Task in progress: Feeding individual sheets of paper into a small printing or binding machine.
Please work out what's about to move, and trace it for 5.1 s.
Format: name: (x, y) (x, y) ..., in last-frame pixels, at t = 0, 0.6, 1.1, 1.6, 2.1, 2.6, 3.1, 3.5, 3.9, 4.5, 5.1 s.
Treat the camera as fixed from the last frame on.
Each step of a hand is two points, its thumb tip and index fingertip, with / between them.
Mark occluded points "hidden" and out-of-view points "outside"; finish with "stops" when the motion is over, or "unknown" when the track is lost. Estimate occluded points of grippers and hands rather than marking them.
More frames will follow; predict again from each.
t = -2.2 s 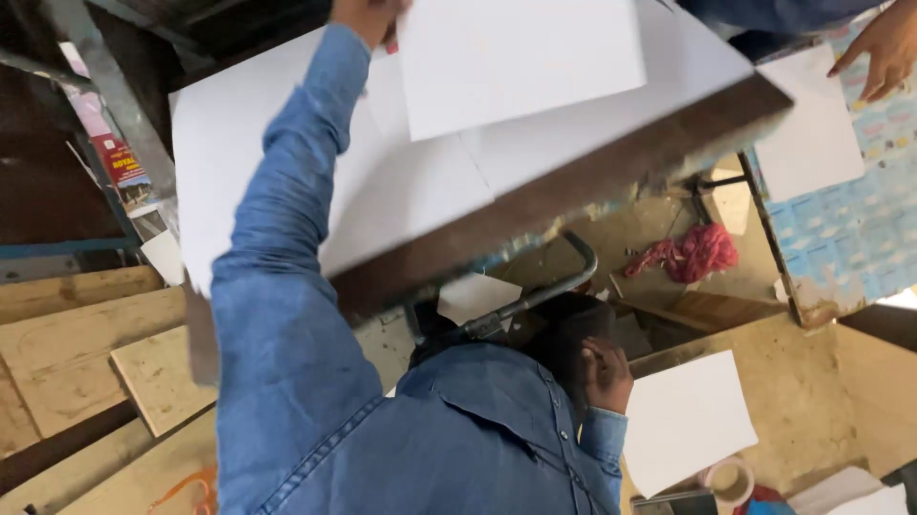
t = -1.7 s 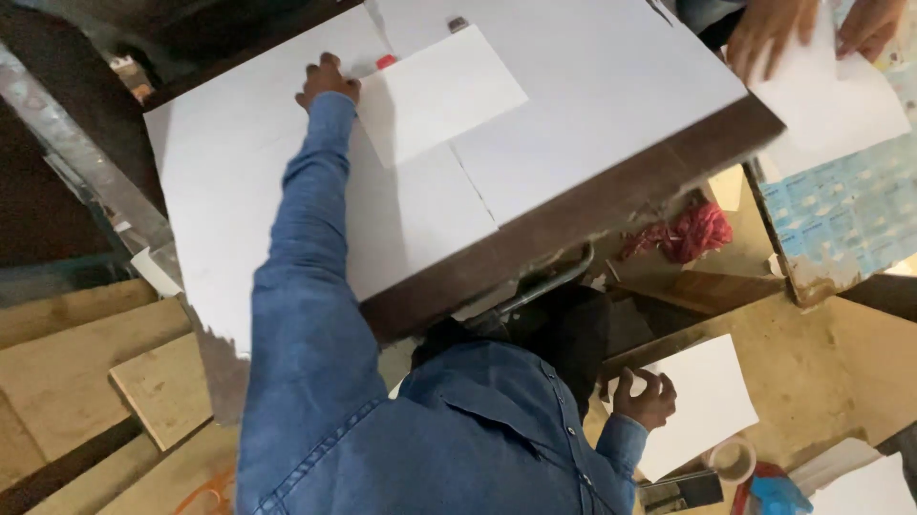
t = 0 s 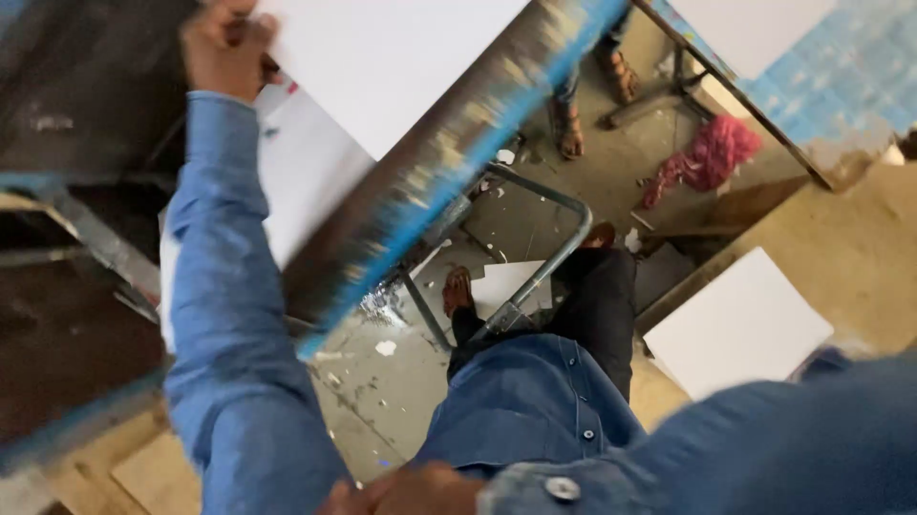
white paper sheet: (387, 43) (383, 118) hidden hidden hidden outside outside outside outside outside hidden
white paper sheet: (738, 329) (738, 329) (738, 329) (774, 329) (700, 245) (401, 115) (352, 82) hidden hidden hidden outside
white paper sheet: hidden hidden hidden hidden (744, 303) (744, 303) (744, 303) (745, 331) (750, 309) (493, 70) (390, 96)
left hand: (267, 15)/(266, 4) (292, 136)/(287, 133) (495, 191)/(507, 175) (661, 348)/(655, 350) (635, 273)/(644, 255) (329, 127)/(320, 119) (304, 50)/(282, 24) (608, 224)/(622, 213) (690, 322)/(701, 309) (398, 101)/(399, 77) (321, 118)/(312, 116)
right hand: (306, 514)/(306, 475) (557, 376)/(503, 363) (676, 320)/(701, 333) (677, 320)/(698, 326) (718, 291)/(744, 277) (462, 154)/(460, 126) (665, 303)/(695, 302) (683, 322)/(697, 324) (741, 329)/(754, 327) (631, 211)/(638, 174) (675, 281)/(681, 274)

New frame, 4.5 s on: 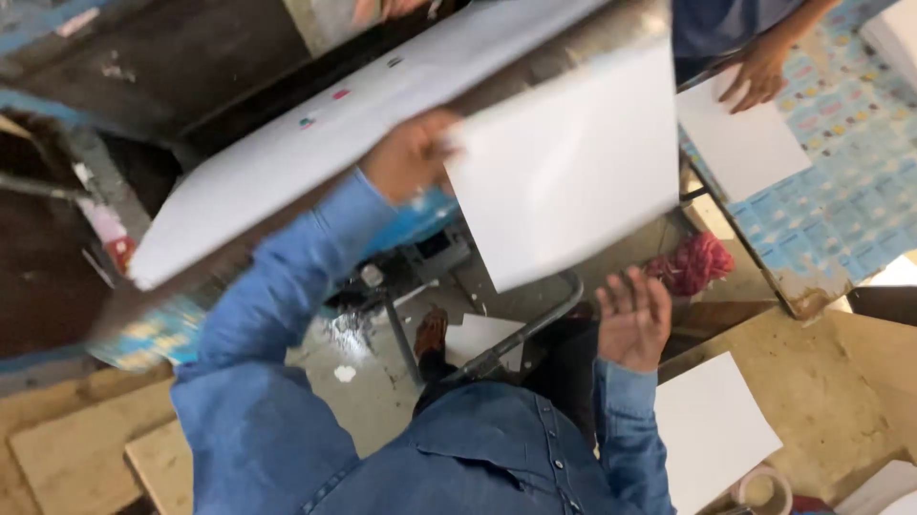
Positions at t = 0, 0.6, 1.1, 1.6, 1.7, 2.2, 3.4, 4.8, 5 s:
white paper sheet: (566, 164) (438, 141) hidden hidden hidden hidden (767, 89) (767, 89) hidden
white paper sheet: (709, 429) (709, 429) (709, 440) (685, 414) (666, 401) (603, 252) hidden hidden (766, 113)
white paper sheet: hidden hidden hidden (749, 434) (749, 434) (749, 434) (708, 418) (463, 88) (457, 153)
left hand: (459, 156)/(466, 136) (364, 139)/(356, 134) (557, 186)/(564, 173) (630, 394)/(632, 391) (620, 377)/(627, 370) (507, 232)/(523, 219) (551, 181)/(564, 173) (372, 70)/(366, 56) (385, 146)/(374, 141)
right hand: (643, 314)/(656, 282) (656, 383)/(663, 378) (647, 415)/(655, 423) (619, 416)/(629, 414) (644, 416)/(654, 412) (655, 302)/(663, 270) (654, 399)/(663, 410) (606, 507)/(599, 510) (575, 425)/(620, 420)

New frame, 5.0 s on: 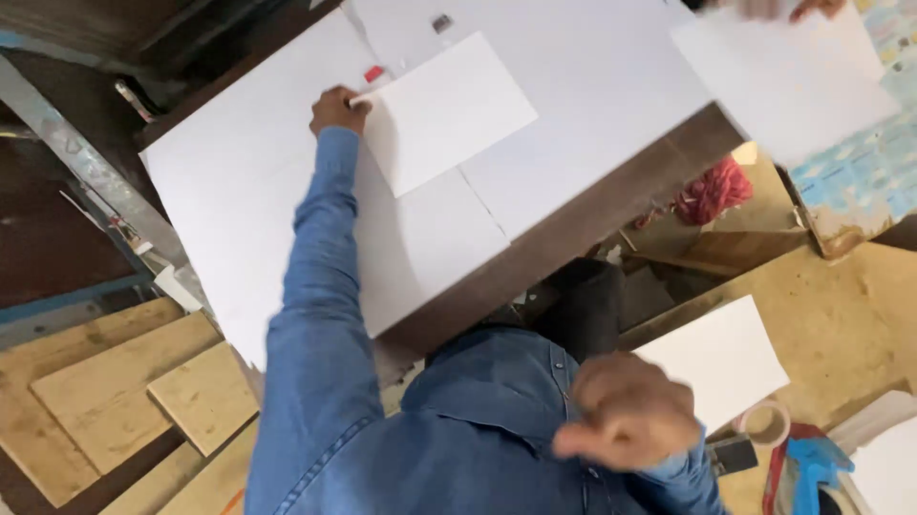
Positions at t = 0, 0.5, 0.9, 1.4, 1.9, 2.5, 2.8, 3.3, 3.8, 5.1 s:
white paper sheet: (447, 112) (390, 62) hidden hidden hidden (804, 61) (804, 61) (804, 61) (804, 61) hidden
white paper sheet: (719, 358) (719, 358) (770, 407) (719, 354) (536, 27) (422, 92) (381, 34) hidden hidden (824, 90)
white paper sheet: hidden hidden hidden (724, 379) (724, 379) (708, 366) (718, 380) (730, 394) (638, 279) (391, 41)
left hand: (368, 104)/(356, 98) (369, 33)/(361, 7) (604, 289)/(625, 296) (615, 304)/(623, 298) outside (345, 89)/(334, 89) (372, 44)/(357, 12) (645, 345)/(645, 356) (582, 241)/(586, 241) (400, 1)/outside
right hand: (564, 434)/(611, 429) (636, 355)/(659, 367) (667, 374)/(674, 383) (656, 367)/(660, 359) (616, 306)/(618, 297) (644, 341)/(654, 343) (632, 363)/(648, 375) (665, 381)/(672, 383) (645, 366)/(651, 354) (632, 364)/(648, 377)

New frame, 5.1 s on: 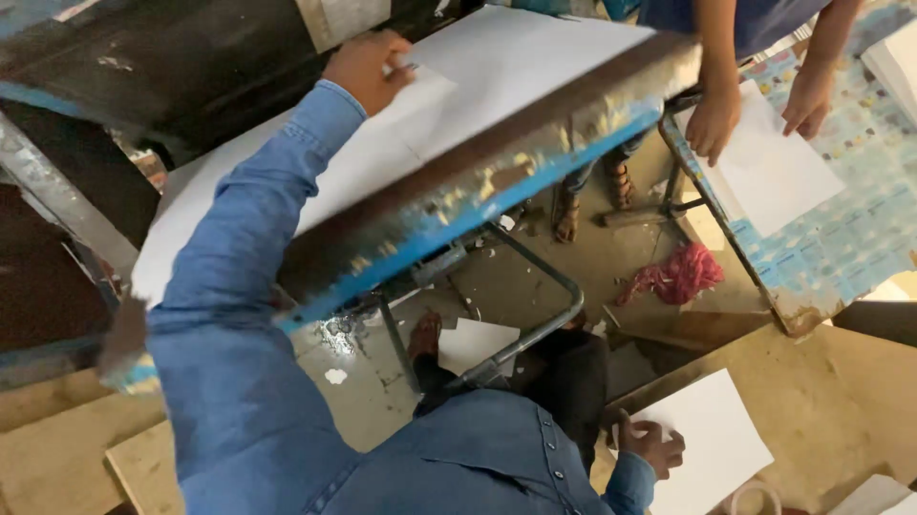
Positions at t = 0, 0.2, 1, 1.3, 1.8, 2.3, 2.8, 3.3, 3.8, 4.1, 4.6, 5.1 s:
white paper sheet: (401, 112) hidden hidden hidden (751, 153) (751, 153) (751, 153) (751, 153) (751, 153) hidden hidden hidden
white paper sheet: (702, 441) (703, 450) (635, 332) (585, 145) (441, 166) (419, 118) hidden hidden hidden (752, 151) stops
white paper sheet: hidden hidden (702, 441) (702, 441) (702, 441) (702, 441) (704, 444) (634, 282) (473, 68) (439, 164) (414, 114) hidden
left hand: (411, 81)/(404, 58) (543, 207)/(557, 191) (581, 310)/(589, 302) (452, 118)/(454, 96) (371, 165)/(363, 158) (436, 98)/(431, 73) (640, 401)/(643, 413) (570, 277)/(579, 268) (360, 59)/(354, 48) (369, 157)/(362, 149) (416, 116)/(410, 88) (642, 410)/(644, 427)
right hand: (619, 414)/(636, 428) (642, 432)/(653, 441) (635, 422)/(640, 413) (605, 389)/(607, 380) (608, 387)/(610, 378) (625, 415)/(640, 428) (651, 434)/(659, 433) (631, 413)/(634, 404) (593, 362)/(595, 354) (611, 382)/(614, 374) (626, 426)/(642, 439) (642, 434)/(650, 434)

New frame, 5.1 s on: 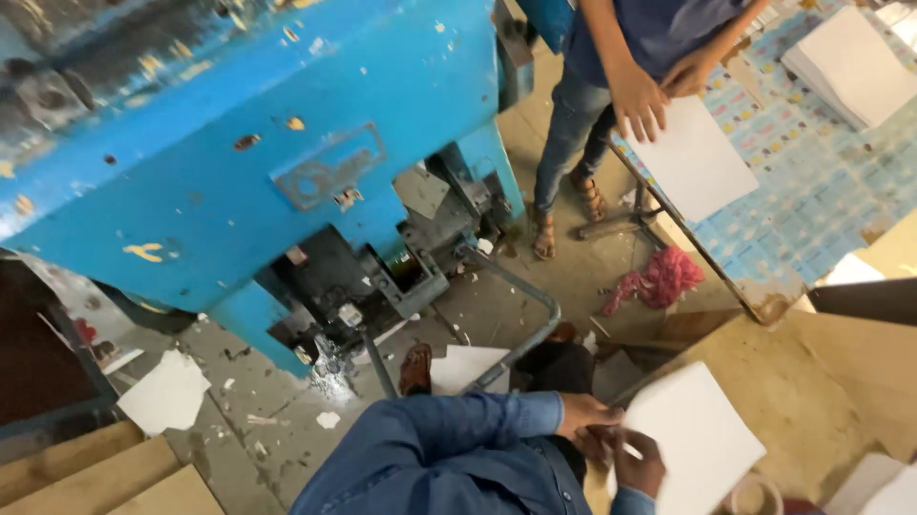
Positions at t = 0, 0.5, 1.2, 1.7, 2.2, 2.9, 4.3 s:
white paper sheet: (688, 436) (588, 282) (396, 170) (334, 135) hidden hidden (681, 124)
white paper sheet: hidden (683, 428) (683, 428) (683, 428) (685, 430) (540, 189) hidden
left hand: (612, 405)/(618, 423) (511, 266)/(518, 259) (329, 161)/(324, 154) (295, 115)/(274, 87) (573, 352)/(587, 364) (439, 162)/(447, 153) (497, 256)/(510, 251)
right hand: (618, 431)/(626, 430) (603, 423)/(607, 413) (560, 358)/(562, 348) (588, 405)/(609, 414) (623, 423)/(631, 430) (583, 383)/(583, 373) (625, 415)/(636, 424)

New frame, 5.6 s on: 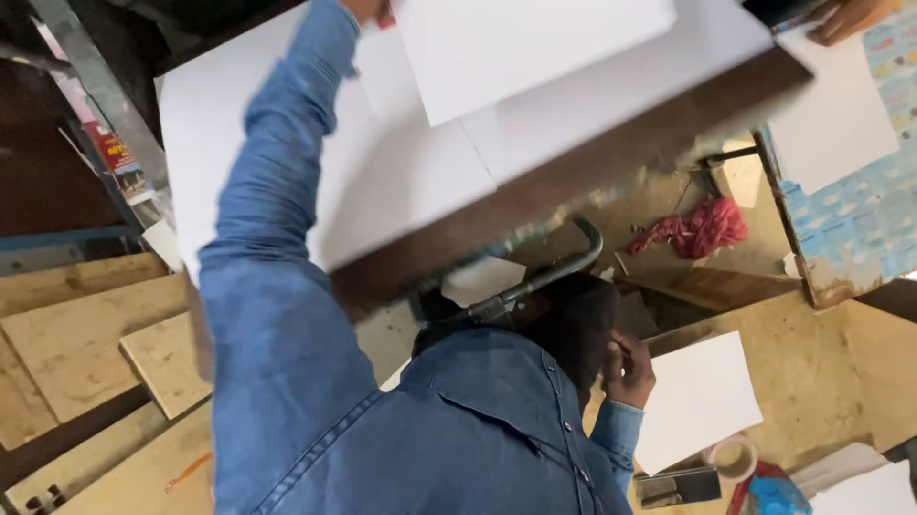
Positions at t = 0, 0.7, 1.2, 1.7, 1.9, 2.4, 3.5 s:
white paper sheet: (527, 40) (406, 81) hidden hidden hidden hidden (799, 124)
white paper sheet: (693, 401) (693, 401) (687, 394) (639, 354) (625, 289) (475, 66) hidden
left hand: (403, 7)/(399, 17) (496, 69)/(494, 39) (636, 379)/(632, 390) (605, 335)/(617, 332) (542, 258)/(554, 247) (389, 54)/(392, 50) (623, 339)/(634, 344)
right hand: (613, 344)/(616, 334) (615, 393)/(628, 409) (627, 388)/(636, 392) (644, 399)/(654, 382) (640, 333)/(656, 297) (644, 283)/(639, 255) (649, 404)/(653, 413)

